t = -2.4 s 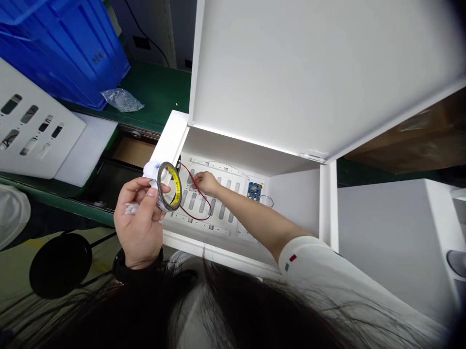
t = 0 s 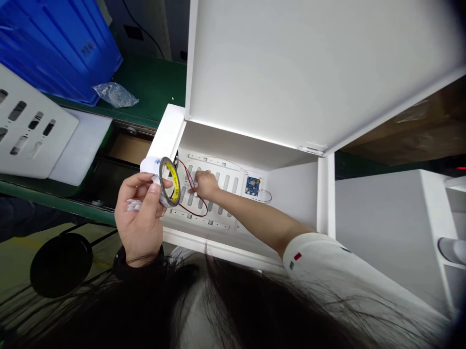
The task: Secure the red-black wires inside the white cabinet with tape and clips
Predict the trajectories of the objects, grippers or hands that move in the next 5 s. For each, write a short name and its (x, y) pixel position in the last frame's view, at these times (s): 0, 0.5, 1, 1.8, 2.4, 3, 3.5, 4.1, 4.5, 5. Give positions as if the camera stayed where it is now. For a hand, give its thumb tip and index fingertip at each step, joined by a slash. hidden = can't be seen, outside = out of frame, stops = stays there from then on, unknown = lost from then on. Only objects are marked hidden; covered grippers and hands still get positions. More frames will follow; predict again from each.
tape roll with yellow core: (170, 181) (210, 196) (214, 210) (211, 199) (200, 198) stops
bunch of small white pieces: (134, 205) (194, 211) (192, 209) (184, 204) (177, 200) stops
left hand: (160, 185)/(153, 178) (214, 205)/(217, 181) (219, 204)/(214, 191) (219, 197)/(221, 195) (203, 190)/(194, 183) stops
right hand: (193, 190)/(198, 179) (225, 188)/(220, 179) (222, 200)/(221, 199) (224, 200)/(223, 211) (217, 184)/(215, 180) (210, 190)/(209, 186) (211, 189)/(209, 185) (212, 188)/(209, 185) (210, 190)/(209, 186) (208, 187)/(214, 180)

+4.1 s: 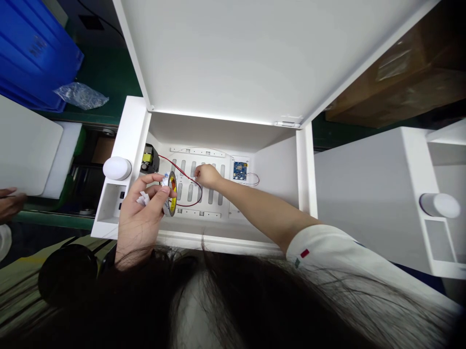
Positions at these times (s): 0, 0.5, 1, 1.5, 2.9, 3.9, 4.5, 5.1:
tape roll with yellow core: (170, 194) (170, 194) (170, 194) (169, 194) (246, 209) (262, 225) (262, 232) (213, 214)
bunch of small white pieces: (143, 199) (143, 199) (143, 199) (142, 198) (228, 229) hidden hidden (186, 230)
left hand: (171, 184)/(164, 179) (173, 184)/(164, 178) (171, 185)/(164, 179) (171, 185)/(163, 179) (249, 221)/(230, 177) (272, 212)/(268, 209) (269, 218)/(270, 223) (214, 211)/(190, 178)
right hand: (199, 179)/(196, 177) (198, 182)/(196, 178) (196, 179)/(201, 171) (198, 173)/(201, 173) (253, 211)/(249, 201) (299, 207)/(295, 211) (300, 227)/(289, 234) (230, 169)/(222, 163)

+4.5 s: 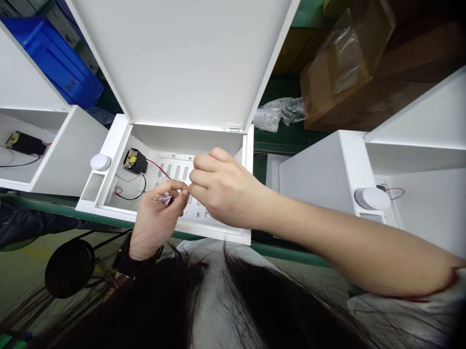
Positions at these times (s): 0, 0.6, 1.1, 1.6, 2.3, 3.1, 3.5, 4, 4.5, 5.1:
tape roll with yellow core: (175, 197) (152, 188) (138, 180) (141, 180) (142, 179) (141, 179) (140, 180) (149, 196) (142, 258) (115, 319)
bunch of small white pieces: hidden (129, 196) (105, 189) (110, 188) (110, 187) (110, 186) (109, 186) (112, 189) (136, 254) (126, 234)
left hand: (187, 191)/(189, 195) (148, 183)/(140, 163) (120, 173)/(131, 174) (126, 173)/(136, 170) (126, 172)/(135, 168) (125, 172)/(134, 168) (125, 172)/(134, 168) (127, 178)/(143, 177) (134, 274)/(213, 265) unknown
right hand: (191, 189)/(197, 201) (193, 166)/(189, 162) (199, 183)/(199, 179) (200, 187)/(198, 184) (201, 186)/(199, 183) (200, 181)/(204, 178) (197, 196)/(200, 179) (159, 186)/(161, 180) (168, 219)/(174, 216) (147, 259)/(155, 256)

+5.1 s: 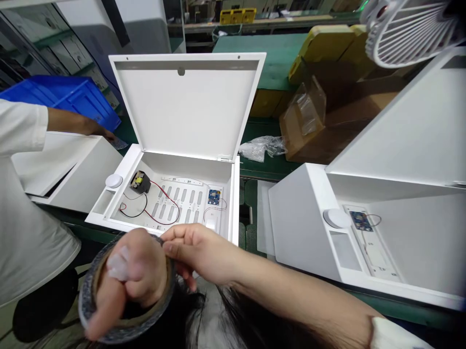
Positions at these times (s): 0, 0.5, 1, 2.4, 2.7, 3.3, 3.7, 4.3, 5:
tape roll with yellow core: (128, 289) (135, 259) (115, 249) (124, 236) stops
bunch of small white pieces: (144, 225) (139, 217) (136, 215) (139, 207) stops
right hand: (155, 245)/(158, 251) (162, 247)/(149, 240) (186, 190)/(186, 190) (199, 205)/(199, 201) (198, 205)/(199, 201) unknown

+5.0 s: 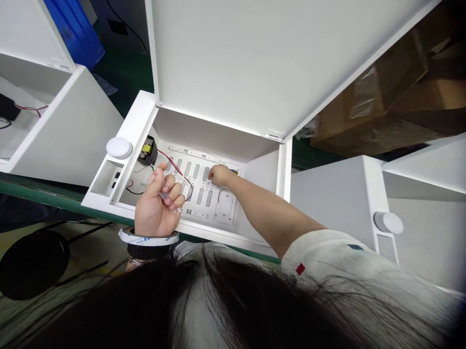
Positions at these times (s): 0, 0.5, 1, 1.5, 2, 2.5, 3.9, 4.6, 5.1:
right hand: (216, 182)/(209, 180) (215, 185)/(210, 185) (212, 184)/(210, 182) (211, 180)/(212, 178) (208, 184)/(212, 180) (206, 191)/(210, 177) stops

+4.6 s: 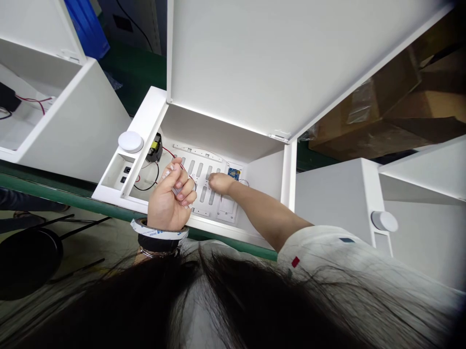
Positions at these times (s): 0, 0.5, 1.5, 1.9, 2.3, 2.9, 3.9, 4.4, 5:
tape roll with yellow core: (159, 230) (159, 230) (159, 230) (159, 230) (159, 229) (158, 229) (135, 230) (131, 224) (130, 223)
bunch of small white pieces: (177, 191) (177, 191) (177, 192) (177, 192) (177, 192) (176, 192) (149, 169) (141, 168) (142, 167)
left hand: (178, 165)/(183, 159) (179, 164)/(183, 160) (179, 165)/(183, 160) (179, 165)/(183, 160) (179, 164)/(183, 159) (179, 165)/(183, 160) (170, 163)/(169, 167) (165, 159)/(163, 168) (167, 160)/(164, 167)
right hand: (213, 186)/(214, 187) (211, 188)/(214, 187) (212, 187)/(214, 188) (210, 189)/(212, 191) (209, 189)/(209, 189) (216, 171)/(218, 169) (198, 169)/(197, 171) (196, 175)/(194, 176) (197, 176)/(195, 176)

